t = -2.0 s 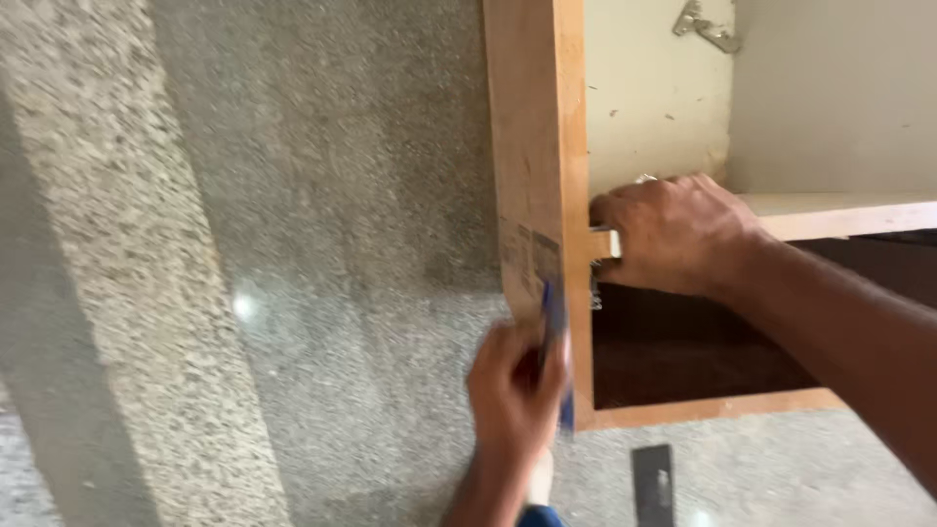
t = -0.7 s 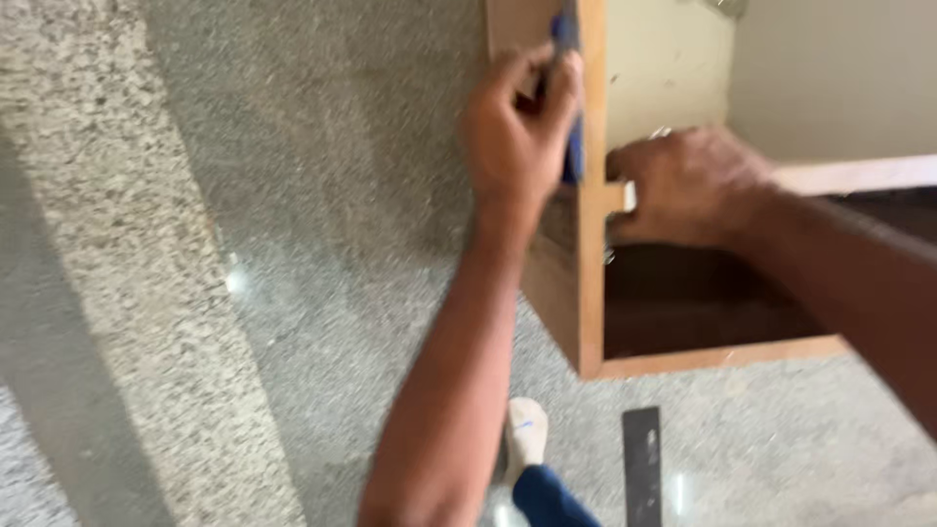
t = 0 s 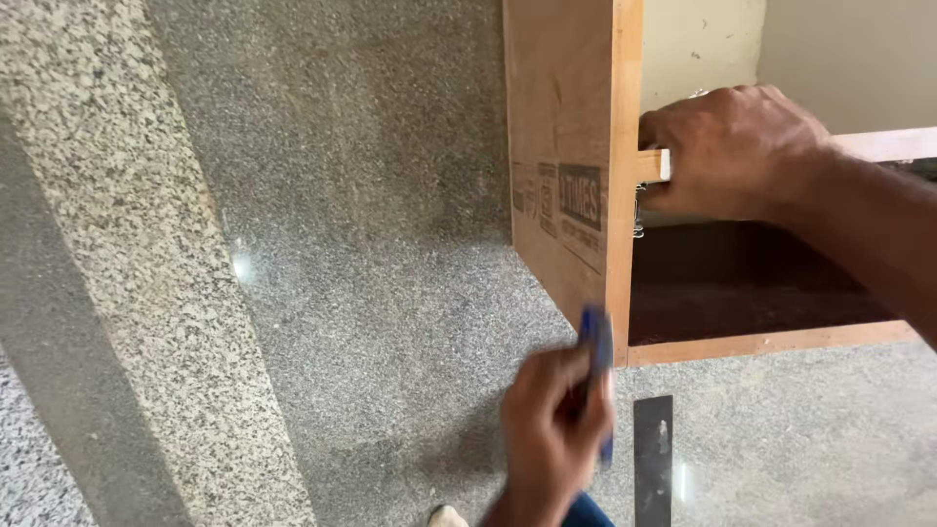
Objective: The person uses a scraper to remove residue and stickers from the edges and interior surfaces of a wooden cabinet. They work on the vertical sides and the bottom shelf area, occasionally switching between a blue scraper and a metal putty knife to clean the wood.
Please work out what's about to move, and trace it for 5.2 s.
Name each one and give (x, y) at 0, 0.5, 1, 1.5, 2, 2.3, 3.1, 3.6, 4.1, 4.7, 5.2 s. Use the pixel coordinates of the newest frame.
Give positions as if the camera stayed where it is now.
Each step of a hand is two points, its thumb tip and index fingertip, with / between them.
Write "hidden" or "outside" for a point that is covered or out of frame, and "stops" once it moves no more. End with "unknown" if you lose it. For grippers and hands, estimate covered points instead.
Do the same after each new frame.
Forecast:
blue and red hand plane: (596, 381) (596, 386) (600, 412) (592, 377) (521, 362) (682, 462) (604, 199) (602, 129) (602, 105) (588, 82) (589, 28)
left hand: (612, 324)/(601, 298) (609, 336)/(599, 327) (615, 354)/(603, 343) (606, 348)/(590, 321) (521, 332)/(515, 302) (703, 504)/(663, 441) (611, 194)/(595, 174) (604, 120)/(589, 99) (574, 79)/(589, 77) (605, 46)/(587, 33) outside
right hand: (640, 209)/(662, 147) (631, 210)/(650, 138) (633, 209)/(650, 144) (635, 209)/(664, 151) (646, 203)/(659, 142) (655, 196)/(674, 123) (621, 216)/(636, 142) (642, 214)/(646, 151) (636, 206)/(636, 146) (614, 232)/(644, 166) (633, 218)/(657, 147)

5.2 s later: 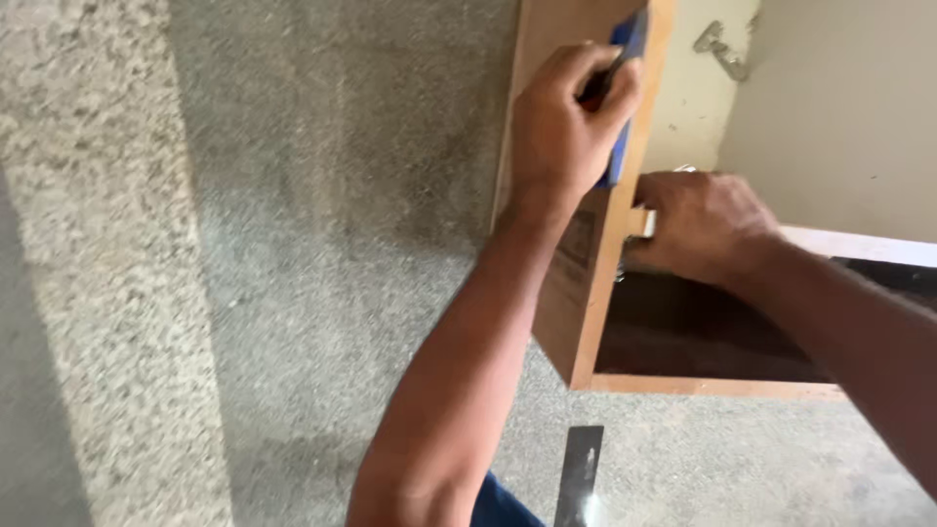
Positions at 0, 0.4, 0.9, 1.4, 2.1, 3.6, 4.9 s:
blue and red hand plane: (621, 94) (630, 120) (476, 435) (477, 399) (525, 334) outside (659, 67)
left hand: (644, 73)/(627, 62) (660, 90)/(638, 78) (470, 408)/(467, 399) (476, 375)/(476, 365) (528, 311)/(521, 297) outside (670, 39)/(663, 25)
right hand: (619, 258)/(646, 200) (612, 251)/(628, 193) (620, 249)/(639, 192) (624, 372)/(569, 343) (624, 162)/(624, 126) (656, 141)/(654, 173) (662, 150)/(662, 181)

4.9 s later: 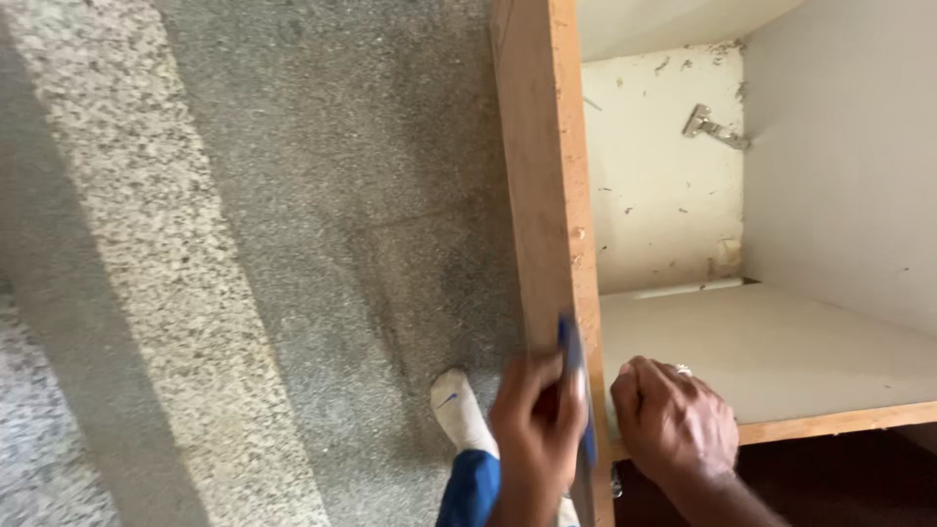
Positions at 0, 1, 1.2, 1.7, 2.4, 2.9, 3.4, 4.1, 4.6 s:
blue and red hand plane: (575, 389) (548, 166) (575, 411) (563, 356) (572, 453) (573, 452) (573, 456) (570, 400) (574, 363)
left hand: (581, 358)/(573, 345) (548, 130)/(552, 164) (570, 370)/(569, 358) (561, 327)/(555, 317) (579, 425)/(570, 411) (574, 435)/(566, 413) (578, 444)/(565, 422) (580, 402)/(562, 383) (576, 366)/(565, 348)

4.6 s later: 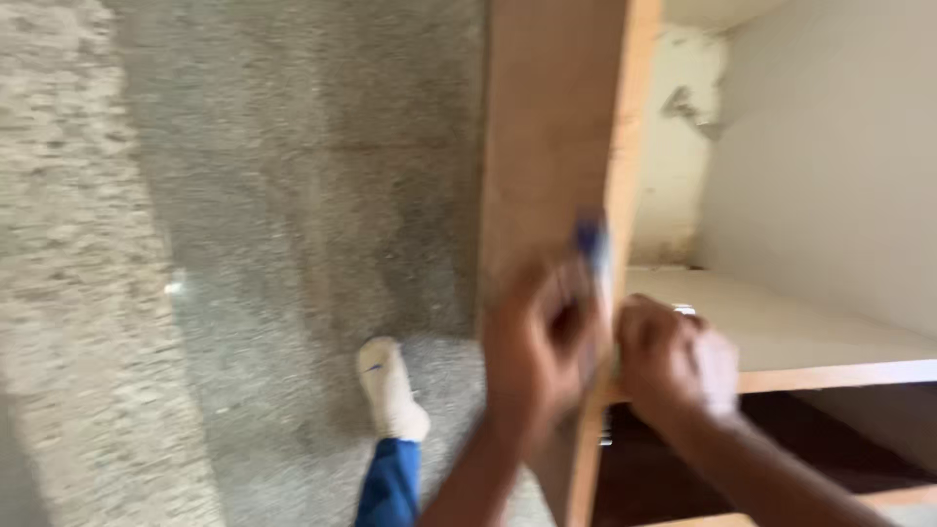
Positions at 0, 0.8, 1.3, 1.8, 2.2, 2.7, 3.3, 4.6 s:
blue and red hand plane: (593, 290) (585, 352) (597, 263) (592, 253) (612, 204) (597, 203) (608, 210) outside
left hand: (595, 293)/(584, 273) (591, 327)/(584, 300) (603, 219)/(594, 195) (604, 185)/(607, 163) (615, 179)/(605, 162) (601, 188)/(596, 169) (623, 188)/(614, 165) outside
right hand: (626, 319)/(624, 327) (622, 308)/(631, 334) (627, 313)/(629, 335) (624, 309)/(629, 328) (632, 317)/(634, 331) (631, 303)/(629, 320) (628, 316)/(631, 320) (631, 326)/(629, 355)

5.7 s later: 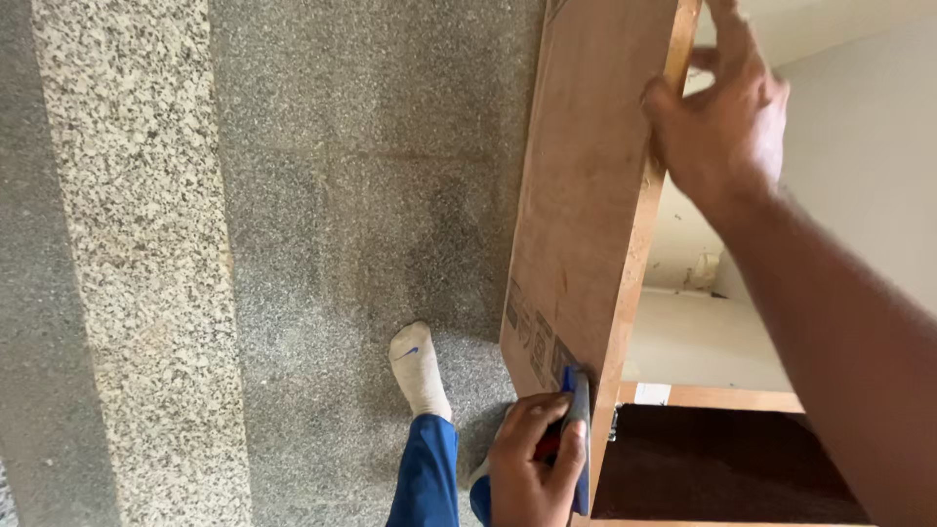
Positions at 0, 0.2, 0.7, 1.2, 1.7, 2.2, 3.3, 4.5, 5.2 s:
blue and red hand plane: (575, 436) (590, 410) (636, 210) (636, 185) (658, 66) (673, 19) (429, 326) (478, 511) outside
left hand: (574, 428)/(567, 404) (598, 404)/(587, 377) (642, 198)/(634, 175) (637, 189)/(632, 164) (684, 52)/(676, 10) (681, 12)/outside (425, 294)/(426, 297) (483, 479)/(473, 463) (554, 498)/(533, 480)
right hand: (660, 94)/outside (686, 84)/(672, 78) (679, 196)/(626, 220) (674, 192)/(652, 208) (658, 206)/(659, 212) (673, 203)/(622, 233) (632, 130)/(699, 73) outside/(614, 487) (876, 488)/(932, 436)

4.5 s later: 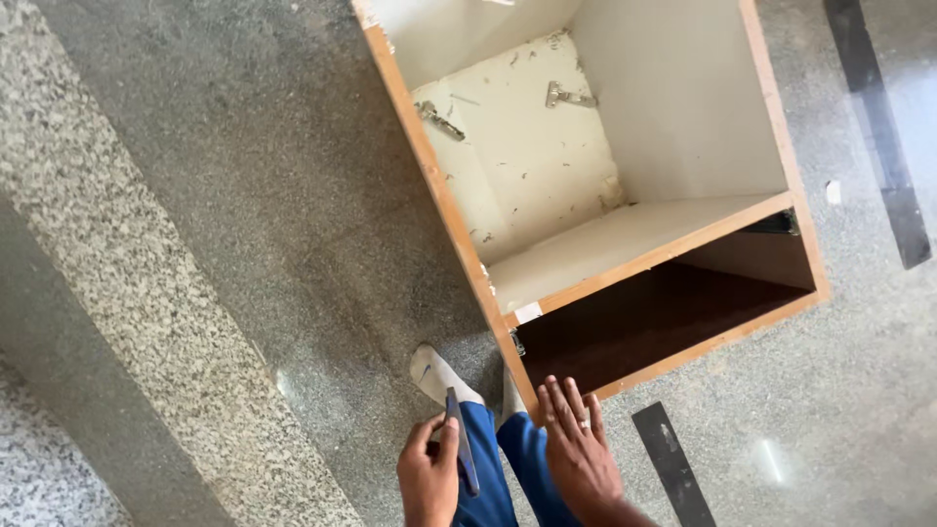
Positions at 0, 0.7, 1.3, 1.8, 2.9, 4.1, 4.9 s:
blue and red hand plane: (460, 441) (478, 432) (485, 270) (281, 243) outside outside outside
left hand: (452, 420)/(449, 414) (482, 406)/(474, 403) (461, 230)/(499, 232) (279, 216)/(286, 216) outside outside outside
right hand: (549, 437)/(544, 384) (681, 300)/(699, 248) (570, 294)/(575, 275) (377, 112)/(406, 103) (569, 139)/(589, 117) (719, 194)/(779, 197) (710, 204)/(779, 201)

